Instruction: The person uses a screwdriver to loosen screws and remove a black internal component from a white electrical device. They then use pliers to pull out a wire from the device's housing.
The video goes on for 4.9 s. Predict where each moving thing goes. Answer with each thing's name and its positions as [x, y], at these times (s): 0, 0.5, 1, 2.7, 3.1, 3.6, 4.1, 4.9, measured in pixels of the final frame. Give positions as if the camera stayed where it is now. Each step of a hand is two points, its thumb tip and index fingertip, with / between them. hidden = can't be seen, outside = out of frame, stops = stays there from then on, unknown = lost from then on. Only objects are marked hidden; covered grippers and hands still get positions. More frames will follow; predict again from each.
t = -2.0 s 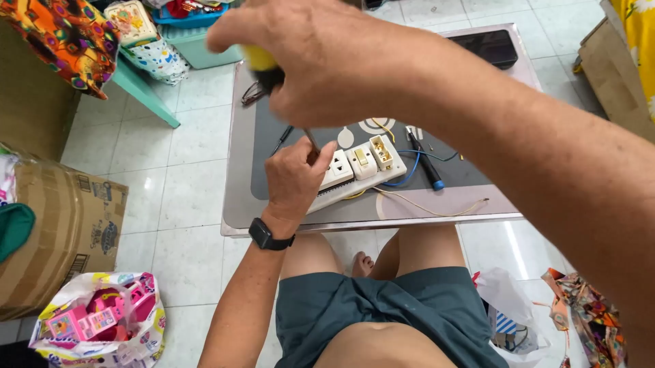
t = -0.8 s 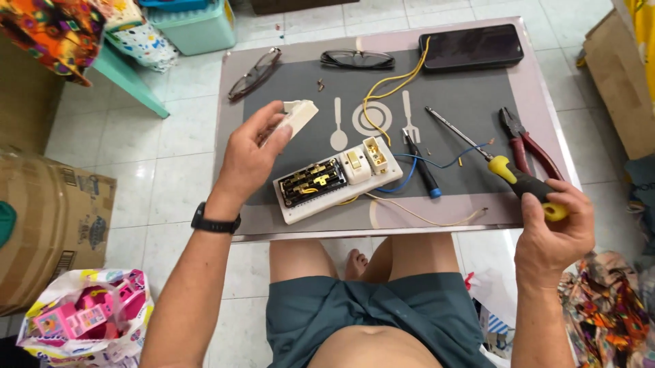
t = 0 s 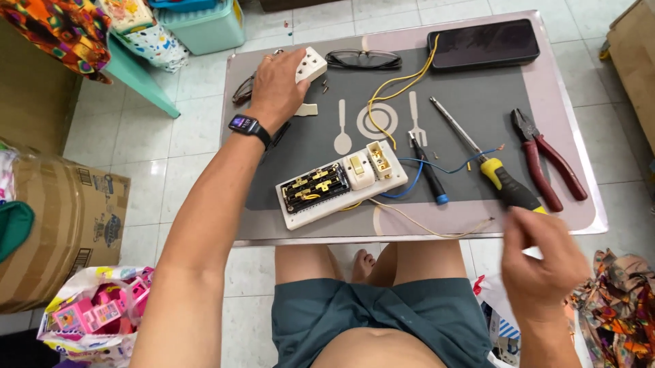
yellow and black screwdriver: [497, 176] [497, 176] [497, 176] [521, 183] [459, 174] [447, 160] [441, 158] [401, 125]
white electrical board with switch and wires: [342, 184] [344, 179] [332, 168] [380, 158] stops
left hand: [307, 81]/[305, 54] [320, 209]/[318, 153] [322, 223]/[290, 164] [391, 218]/[358, 162] stops
right hand: [518, 212]/[512, 212] [439, 198]/[449, 189] [439, 197]/[440, 176] [618, 158]/[583, 143] [536, 155]/[521, 97] [514, 146]/[503, 85] [503, 142]/[489, 85] [368, 45]/[403, 79]

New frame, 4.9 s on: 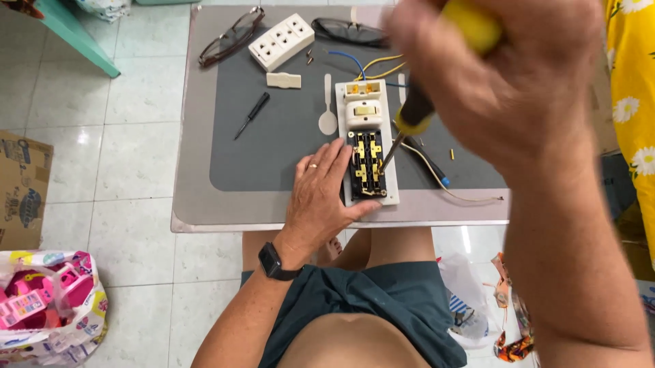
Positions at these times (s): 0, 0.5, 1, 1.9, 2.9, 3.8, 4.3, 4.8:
yellow and black screwdriver: [422, 104] [431, 99] [443, 92] [458, 90] [513, 154] [493, 171] [498, 167] [498, 167]
white electrical board with switch and wires: [366, 143] [367, 142] [386, 149] [394, 159] [377, 149] [393, 145] [390, 141] [382, 143]
left hand: [377, 204]/[349, 147] [376, 203]/[348, 146] [396, 183]/[368, 115] [407, 161]/[397, 155] [375, 173]/[363, 187] [388, 176]/[381, 177] [392, 204]/[377, 146] [378, 204]/[358, 139]

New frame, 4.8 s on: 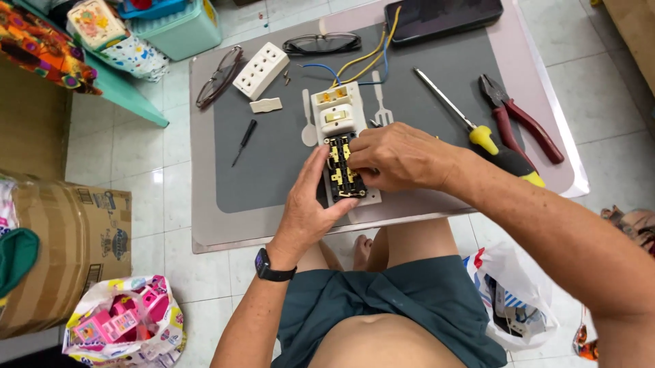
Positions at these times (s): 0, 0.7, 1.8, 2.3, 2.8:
yellow and black screwdriver: [487, 143] [487, 143] [487, 143] [490, 141] [545, 80]
white electrical board with switch and wires: [345, 145] [338, 146] [350, 145] [345, 150] [335, 156]
left hand: [358, 203]/[325, 146] [356, 203]/[326, 148] [388, 201]/[333, 143] [350, 203]/[314, 158] [324, 196]/[299, 158]
right hand: [362, 170]/[363, 171] [361, 164]/[361, 168] [397, 199]/[393, 197] [503, 185]/[519, 153] [578, 132]/[612, 110]

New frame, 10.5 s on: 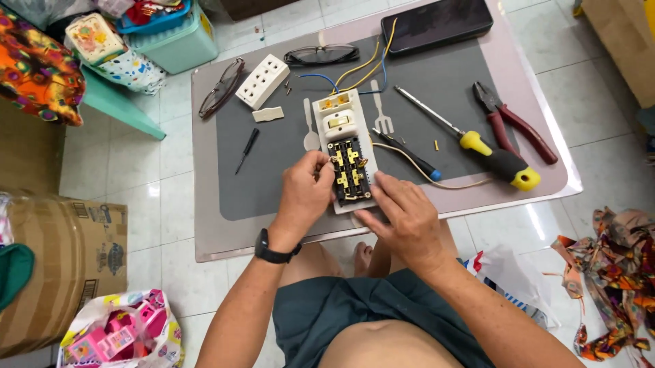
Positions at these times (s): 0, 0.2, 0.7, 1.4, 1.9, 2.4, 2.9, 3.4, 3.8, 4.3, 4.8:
yellow and black screwdriver: [478, 146] [478, 146] [478, 146] [478, 146] [478, 146] [483, 143] [469, 72] [276, 65] [246, 74] [229, 62] [224, 42]
white electrical board with switch and wires: [346, 151] [350, 147] [349, 148] [349, 151] [348, 149] [348, 151] [336, 153] [336, 153] [331, 154] [334, 156] [341, 158]
left hand: [329, 166]/[333, 167] [333, 162]/[337, 156] [320, 169]/[326, 174] [362, 184]/[321, 151] [361, 183]/[326, 136] [355, 200]/[328, 189] [315, 152]/[284, 112] [307, 133]/[295, 106] [306, 129]/[314, 128] [310, 128]/[314, 136] [320, 137]/[309, 143]
right hand: [356, 208]/[372, 188] [359, 206]/[369, 188] [359, 207]/[370, 190] [367, 208]/[369, 195] [378, 212]/[375, 201] [493, 170]/[510, 143] [516, 88]/[525, 65] [238, 35]/[305, 21] [211, 58]/[241, 31] [201, 64]/[195, 22] [206, 34]/[206, 23]

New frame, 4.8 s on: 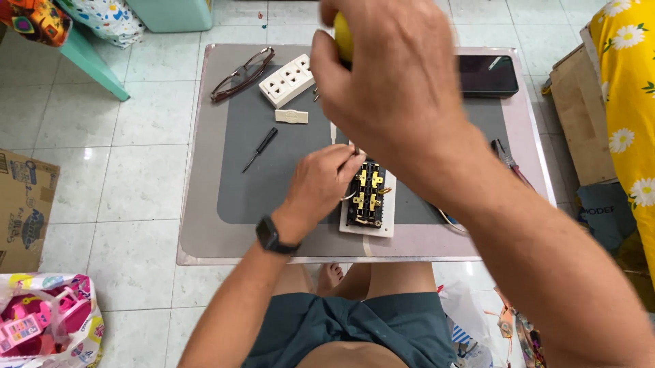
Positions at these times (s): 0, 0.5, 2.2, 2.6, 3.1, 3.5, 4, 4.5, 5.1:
yellow and black screwdriver: [345, 51] [340, 101] hidden [351, 106] [347, 64] [338, 107] [330, 70] [337, 93] [346, 121]
left hand: [363, 161]/[346, 163] [392, 213]/[347, 163] [399, 220]/[352, 179] stops
right hand: [325, 35]/[334, 25] [280, 26]/[274, 58] unknown

